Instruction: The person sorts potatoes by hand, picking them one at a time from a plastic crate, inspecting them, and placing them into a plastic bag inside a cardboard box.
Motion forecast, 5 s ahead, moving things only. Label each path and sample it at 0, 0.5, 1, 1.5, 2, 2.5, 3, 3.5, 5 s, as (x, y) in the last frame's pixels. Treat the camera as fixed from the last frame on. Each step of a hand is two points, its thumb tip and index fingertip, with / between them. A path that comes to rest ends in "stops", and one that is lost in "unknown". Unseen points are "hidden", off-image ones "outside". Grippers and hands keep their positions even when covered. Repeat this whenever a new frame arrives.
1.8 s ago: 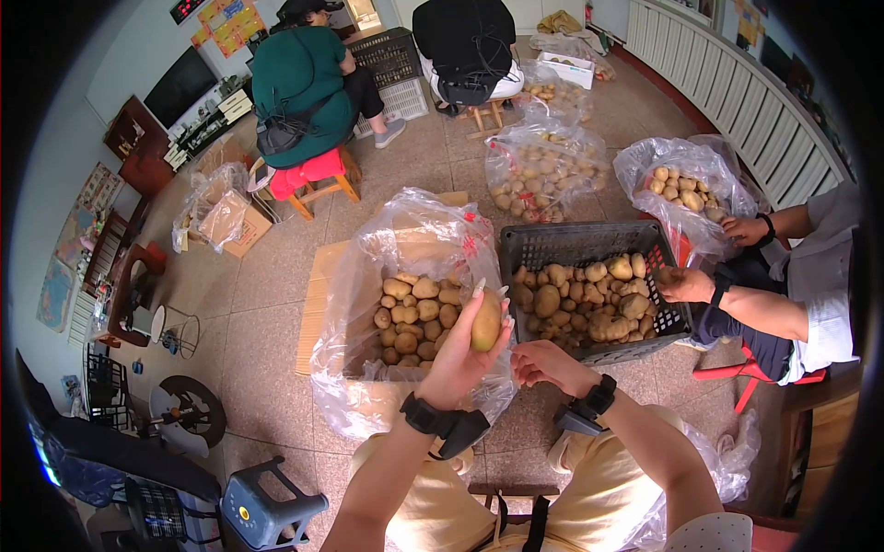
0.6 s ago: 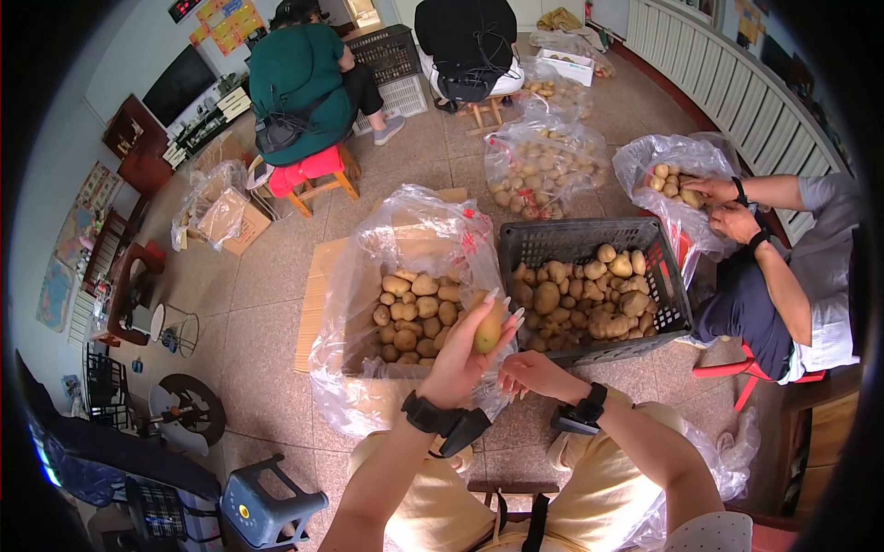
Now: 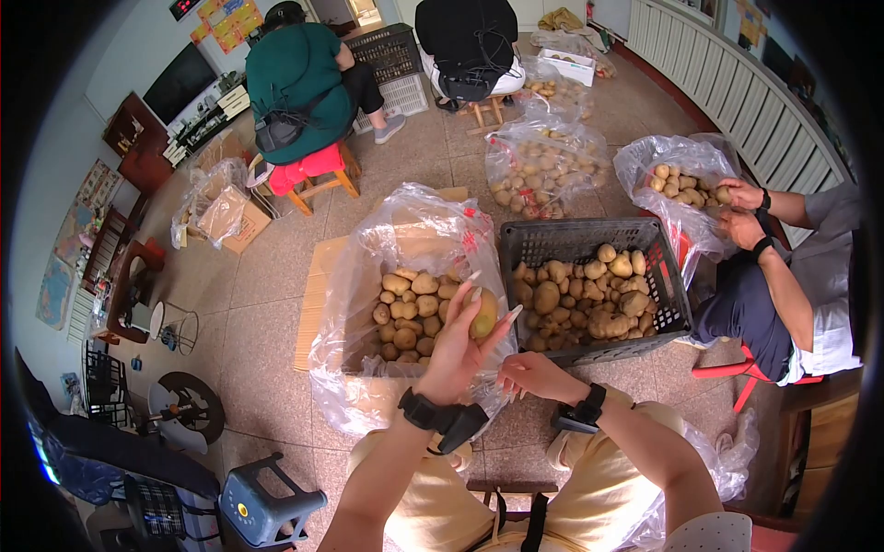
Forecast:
large green-tinged potato: (481, 313) (481, 300) (472, 291) (466, 291) (411, 284) (399, 311) (438, 299) stops
left hand: (477, 300)/(477, 284) (508, 329)/(486, 271) (494, 297)/(497, 292) (466, 279)/(485, 290) (406, 268)/(428, 277) (402, 290)/(408, 301) (412, 295)/(419, 306) (481, 325)/(473, 326) (518, 338)/(507, 324)
right hand: (504, 369)/(502, 384) (503, 371)/(502, 385) (502, 372)/(501, 384) (503, 373)/(501, 385) (503, 377)/(501, 384) (503, 372)/(503, 382) (504, 372)/(504, 381) (527, 355)/(535, 361) (545, 353)/(551, 355)

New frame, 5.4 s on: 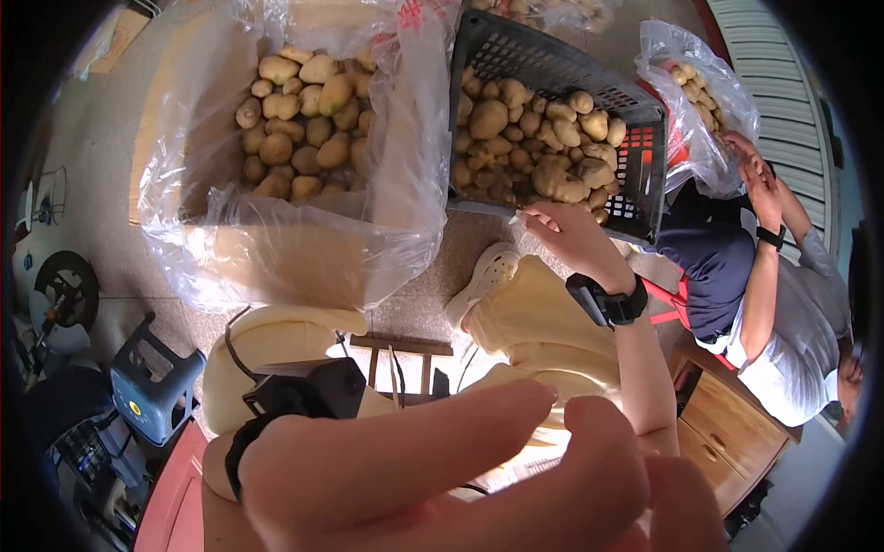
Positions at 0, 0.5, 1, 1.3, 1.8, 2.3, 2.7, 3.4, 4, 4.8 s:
oblong yellow potato: (559, 112) (559, 112) (559, 112) (559, 112) (577, 130) (617, 195) (610, 189) (529, 217) (534, 214) (406, 129)
left hand: (622, 454)/(657, 446) (579, 393)/(600, 369) (548, 255)/(557, 207) (533, 195)/(538, 138) (476, 204)/(527, 134) (510, 239)/(574, 174) (493, 195)/(517, 103) (522, 298)/(592, 172) (539, 282)/(595, 182) (440, 84)/(437, 96)
right hand: (529, 222)/(528, 218) (584, 135)/(586, 135) (561, 132)/(580, 119) (552, 136)/(575, 129) (564, 135)/(585, 134) (640, 183)/(612, 184) (681, 202)/(605, 159) (571, 192)/(501, 197) (590, 190)/(488, 189) (588, 175)/(493, 199)

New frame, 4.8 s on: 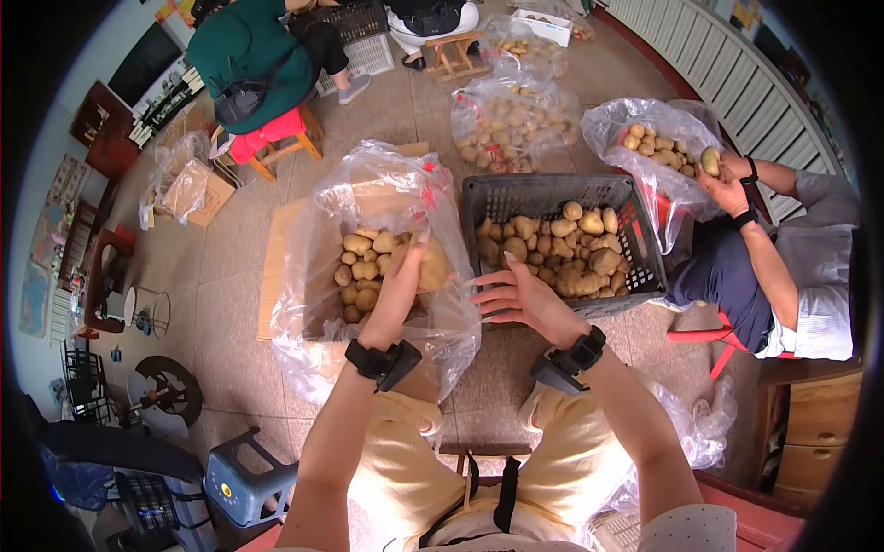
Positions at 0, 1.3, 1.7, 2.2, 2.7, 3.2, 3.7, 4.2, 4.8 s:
oblong yellow potato: (425, 264) (398, 246) (368, 272) hidden hidden hidden hidden hidden hidden
left hand: (424, 240)/(435, 246) (411, 261)/(402, 237) (370, 251)/(374, 271) (374, 260)/(378, 279) (465, 303)/(455, 302) (501, 329)/(488, 328) (497, 328)/(485, 330) stops
right hand: (511, 255)/(477, 287) (514, 255)/(482, 280) (515, 255)/(481, 282) (518, 251)/(485, 280) (549, 287)/(557, 297) (535, 291)/(542, 297) (521, 306)/(525, 308) stops

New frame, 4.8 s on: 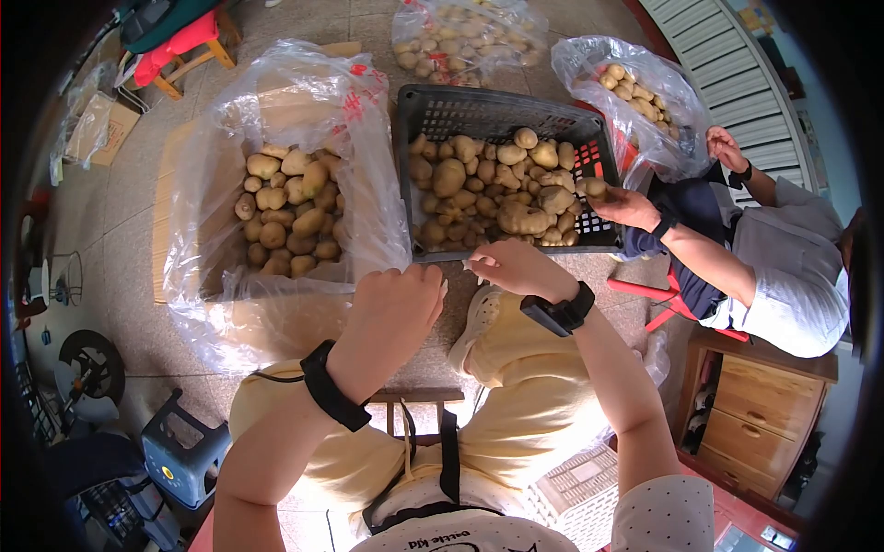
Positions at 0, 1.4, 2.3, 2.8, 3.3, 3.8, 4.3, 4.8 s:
plump tan potato: (525, 138) (525, 138) (522, 141) (517, 191) (480, 234) (474, 242) (476, 226) (446, 243)
left hand: (438, 291)/(422, 290) (409, 271)/(398, 263) (404, 261)/(393, 249) (419, 265)/(404, 260) (388, 251)/(380, 242) (394, 248)/(389, 236) (414, 238)/(403, 191) (468, 283)/(452, 211)
right hand: (472, 267)/(474, 265) (514, 144)/(541, 137) (512, 140)/(521, 143) (508, 201)/(504, 176) (468, 273)/(468, 197) (471, 267)/(461, 204) (502, 201)/(452, 218) (492, 203)/(413, 244)

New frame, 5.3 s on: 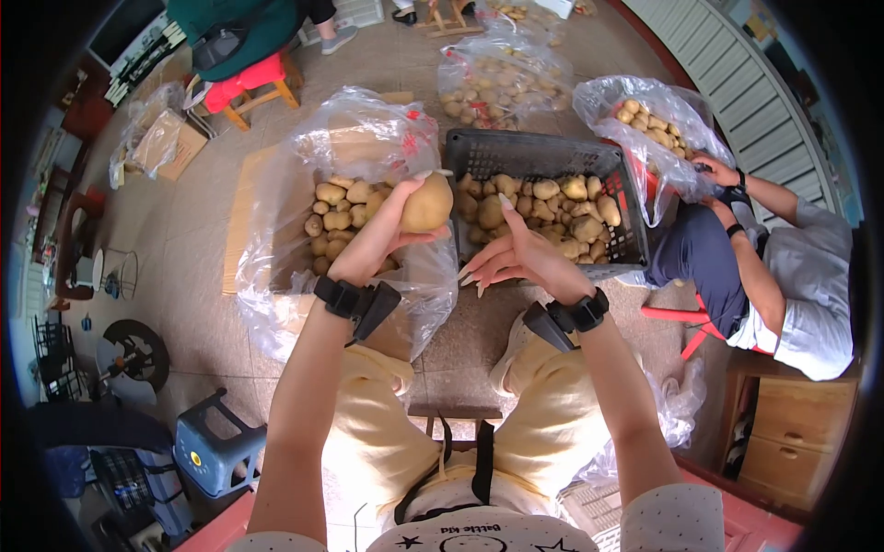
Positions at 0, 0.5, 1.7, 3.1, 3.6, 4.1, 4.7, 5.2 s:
plump tan potato: (425, 203) (391, 182) hidden (374, 240) stops
left hand: (418, 178)/(437, 191) (398, 198)/(408, 192) (387, 222)/(381, 223) (562, 309)/(559, 298) (548, 341)/(558, 312) (550, 377)/(556, 358) (644, 424)/(641, 408) (551, 497)/(539, 490)
right hand: (509, 204)/(476, 270) (506, 207)/(474, 264) (540, 194)/(526, 210) (499, 184)/(492, 195) (459, 231)/(461, 227) (437, 249)/(435, 249) (479, 170)/(455, 189) (550, 215)/(524, 223)

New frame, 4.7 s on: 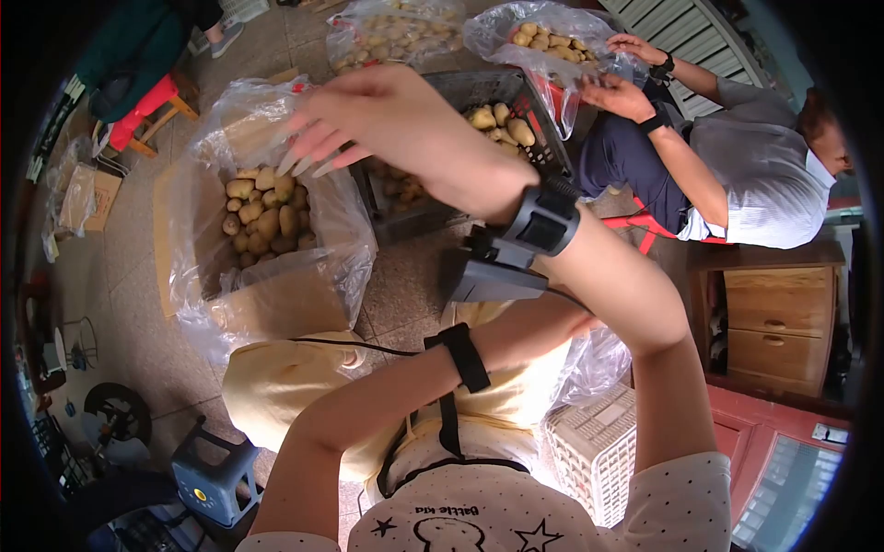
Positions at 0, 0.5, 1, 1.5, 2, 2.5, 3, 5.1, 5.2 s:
left hand: (596, 330)/(590, 315) (514, 430)/(501, 425) (490, 408)/(486, 408) (454, 310)/(451, 302) (419, 245)/(420, 228) (414, 259)/(414, 236) (439, 281)/(430, 262) outside/(613, 550) (585, 549)/(555, 540)
right hand: (306, 104)/(297, 133) (424, 135)/(402, 152) (423, 119)/(403, 138) (449, 132)/(455, 136) (473, 134)/(478, 140) (440, 130)/(446, 136) (438, 132)/(437, 141) (754, 202)/(651, 153) (640, 90)/(606, 84)

